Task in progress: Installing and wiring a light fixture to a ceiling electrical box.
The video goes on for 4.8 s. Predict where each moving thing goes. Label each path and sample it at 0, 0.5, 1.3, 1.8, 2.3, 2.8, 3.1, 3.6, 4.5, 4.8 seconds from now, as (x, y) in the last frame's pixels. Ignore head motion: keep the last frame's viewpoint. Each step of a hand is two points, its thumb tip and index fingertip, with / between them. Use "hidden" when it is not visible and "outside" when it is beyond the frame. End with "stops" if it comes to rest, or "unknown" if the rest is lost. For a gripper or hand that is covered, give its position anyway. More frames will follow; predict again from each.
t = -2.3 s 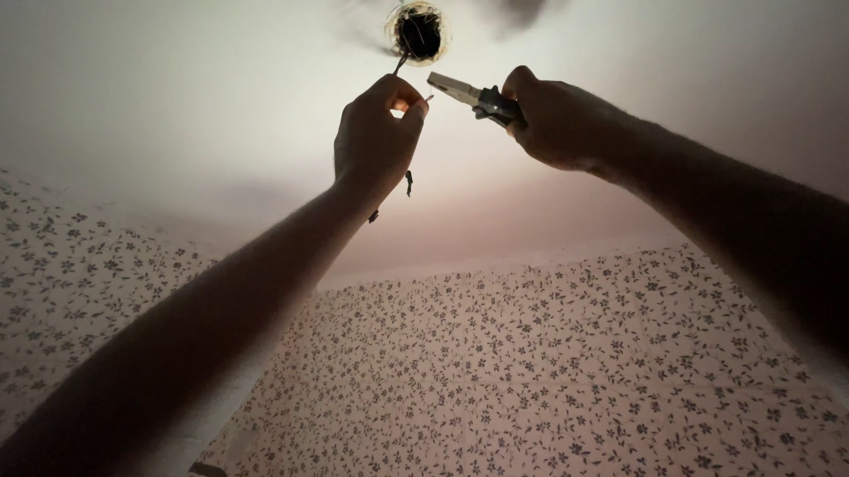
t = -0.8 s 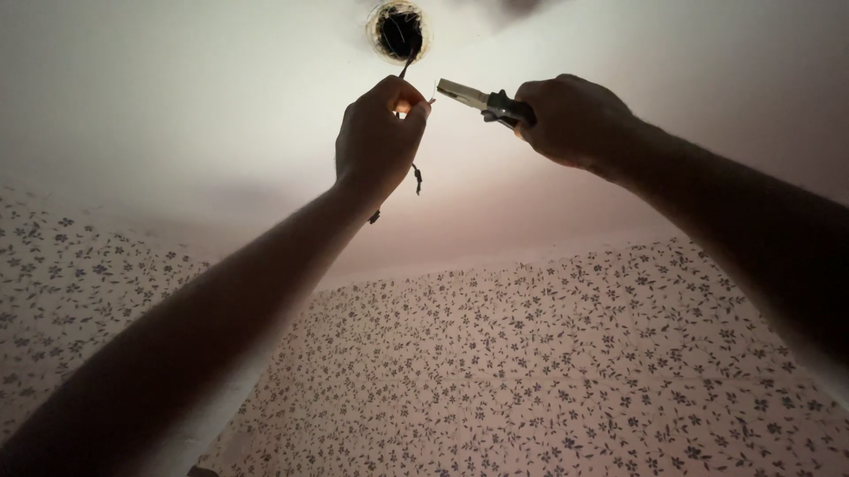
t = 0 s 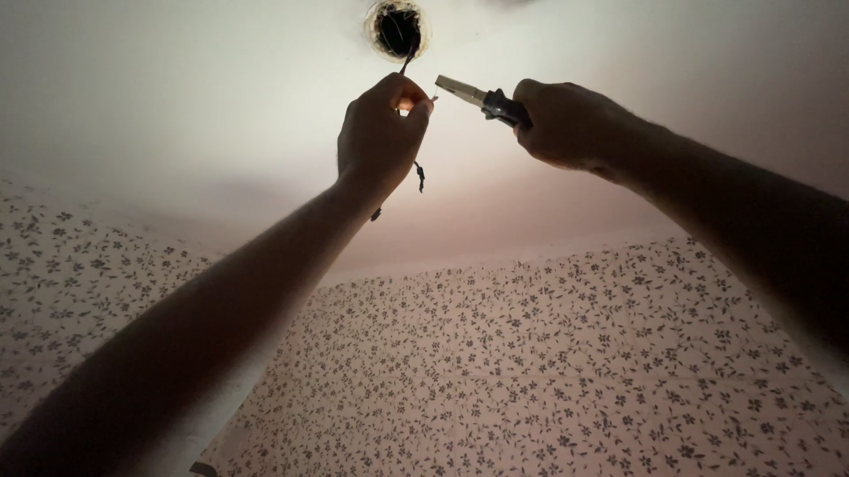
black-handled pliers: (495, 105) (490, 111) (486, 111) (485, 124) (490, 133) (491, 151) (486, 168) (503, 161) (504, 154) (529, 192)
bundle of red and black electrical wires: (403, 109) (399, 114) (396, 119) (392, 124) (395, 126) (392, 128) (388, 128) (393, 127) (395, 130) (388, 106)
left hand: (426, 103)/(420, 105) (421, 110)/(416, 113) (418, 113)/(414, 114) (414, 118)/(409, 120) (414, 124)/(408, 120) (415, 121)/(408, 119) (410, 118)/(402, 117) (419, 119)/(412, 123) (426, 128)/(419, 130) (416, 102)/(408, 108)
right hand: (517, 125)/(527, 123) (507, 132)/(521, 130) (517, 131)/(521, 128) (513, 148)/(522, 143) (515, 168)/(518, 166) (508, 185)/(516, 190) (489, 201)/(503, 211) (524, 201)/(535, 208) (543, 155)/(560, 151) (535, 217)/(547, 225)

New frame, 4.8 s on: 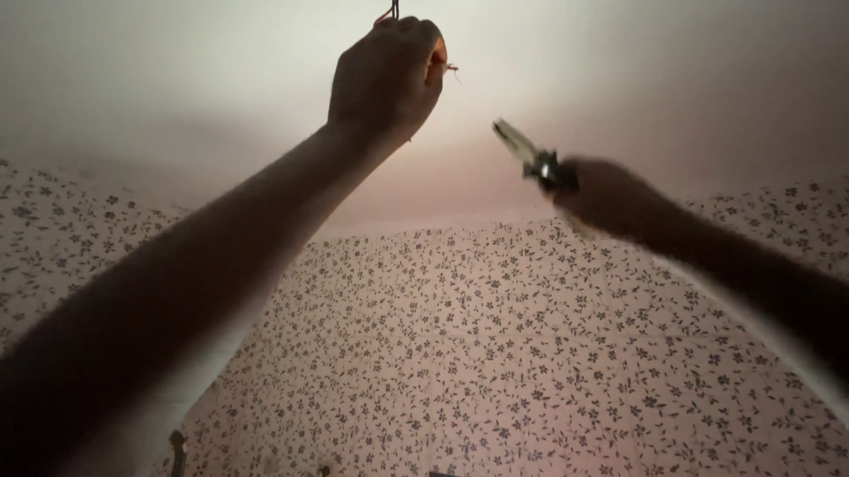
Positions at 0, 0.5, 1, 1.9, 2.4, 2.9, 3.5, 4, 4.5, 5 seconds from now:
black-handled pliers: (541, 166) (539, 203) (524, 212) (516, 137) (521, 123) (533, 127) (540, 125) (537, 131) (493, 145) (459, 155)
bundle of red and black electrical wires: (409, 60) (406, 45) (419, 54) (425, 68) (429, 59) (443, 64) (439, 70) (430, 81) (412, 81) (396, 93)
left hand: (439, 58)/(431, 65) (429, 45)/(424, 39) (440, 53)/(436, 46) (447, 66)/(443, 65) (453, 53)/(450, 56) (468, 63)/(462, 65) (466, 77)/(462, 78) (460, 90)/(455, 83) (435, 75)/(432, 72) (423, 99)/(417, 97)
right hand: (546, 191)/(555, 200) (537, 230)/(536, 240) (514, 230)/(526, 253) (517, 156)/(518, 158) (518, 140)/(533, 151) (531, 147)/(546, 155) (533, 141)/(544, 164) (529, 136)/(544, 171) (497, 156)/(485, 189) (456, 153)/(435, 187)

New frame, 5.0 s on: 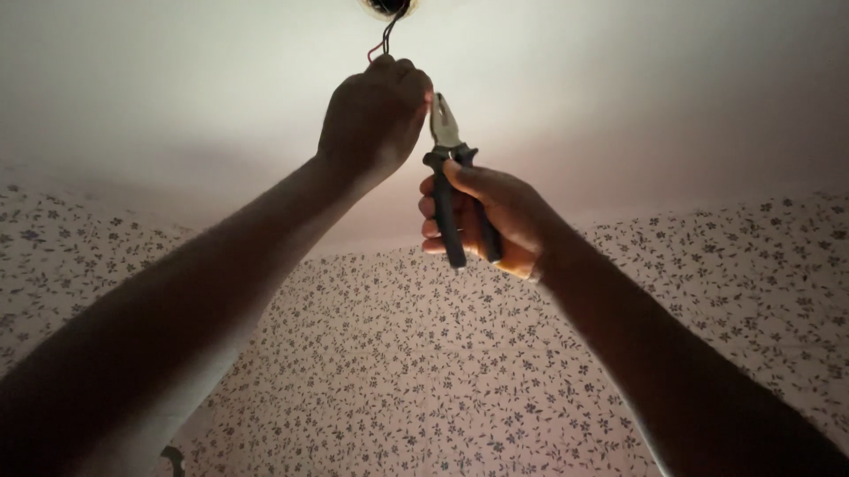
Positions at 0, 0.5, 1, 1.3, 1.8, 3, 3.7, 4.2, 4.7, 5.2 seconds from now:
black-handled pliers: (452, 163) (501, 151) (492, 138) (488, 137) (480, 134) (491, 169) (476, 119) (477, 123) (477, 123) (483, 155)
bundle of red and black electrical wires: (398, 90) (389, 100) (391, 99) (392, 100) (383, 97) (378, 97) (361, 96) (368, 98) (370, 95) (381, 99)
left hand: (425, 100)/(419, 97) (413, 105)/(411, 108) (418, 104)/(413, 108) (419, 107)/(413, 111) (411, 105)/(406, 107) (405, 104)/(401, 99) (393, 105)/(389, 104) (400, 109)/(396, 107) (400, 109)/(399, 107) (414, 110)/(405, 102)
right hand: (449, 161)/(424, 192) (501, 164)/(516, 164) (506, 148)/(533, 149) (505, 141)/(532, 146) (495, 144)/(518, 141) (498, 191)/(484, 190) (505, 120)/(503, 88) (503, 126)/(506, 97) (502, 130)/(517, 123) (490, 166)/(481, 180)

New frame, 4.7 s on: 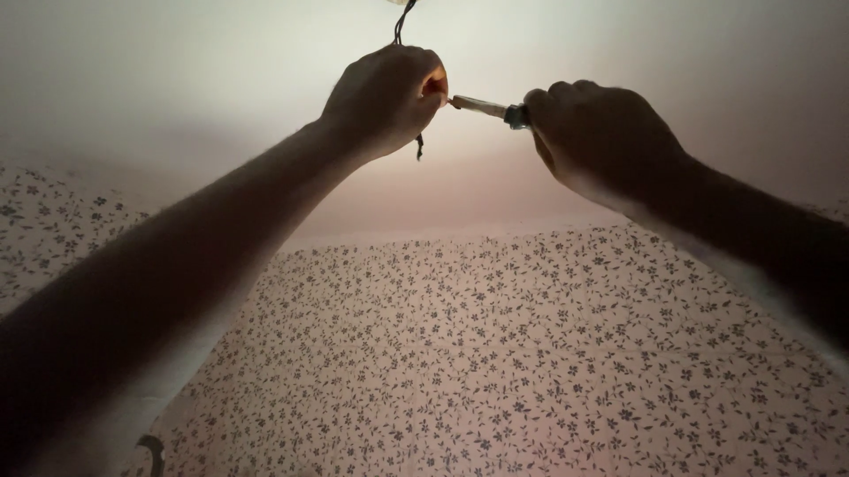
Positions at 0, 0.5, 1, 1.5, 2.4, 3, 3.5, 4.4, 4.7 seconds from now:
black-handled pliers: (515, 115) (518, 148) (543, 150) (528, 122) (536, 191) (554, 148) (548, 147) (559, 155) (545, 214)
bundle of red and black electrical wires: (410, 82) (423, 87) (438, 86) (424, 88) (448, 88) (452, 88) (451, 86) (472, 80) (456, 84)
left hand: (438, 97)/(437, 96) (454, 99)/(446, 91) (464, 94)/(459, 86) (454, 97)/(449, 92) (475, 96)/(468, 90) (484, 102)/(477, 93) (481, 100)/(474, 94) (500, 99)/(497, 89) (485, 89)/(481, 82)
right hand: (540, 123)/(555, 117) (526, 158)/(513, 173) (557, 164)/(557, 167) (548, 128)/(559, 105) (539, 199)/(511, 204) (568, 161)/(574, 154) (561, 154)/(566, 150) (568, 176)/(558, 190) (549, 225)/(530, 231)

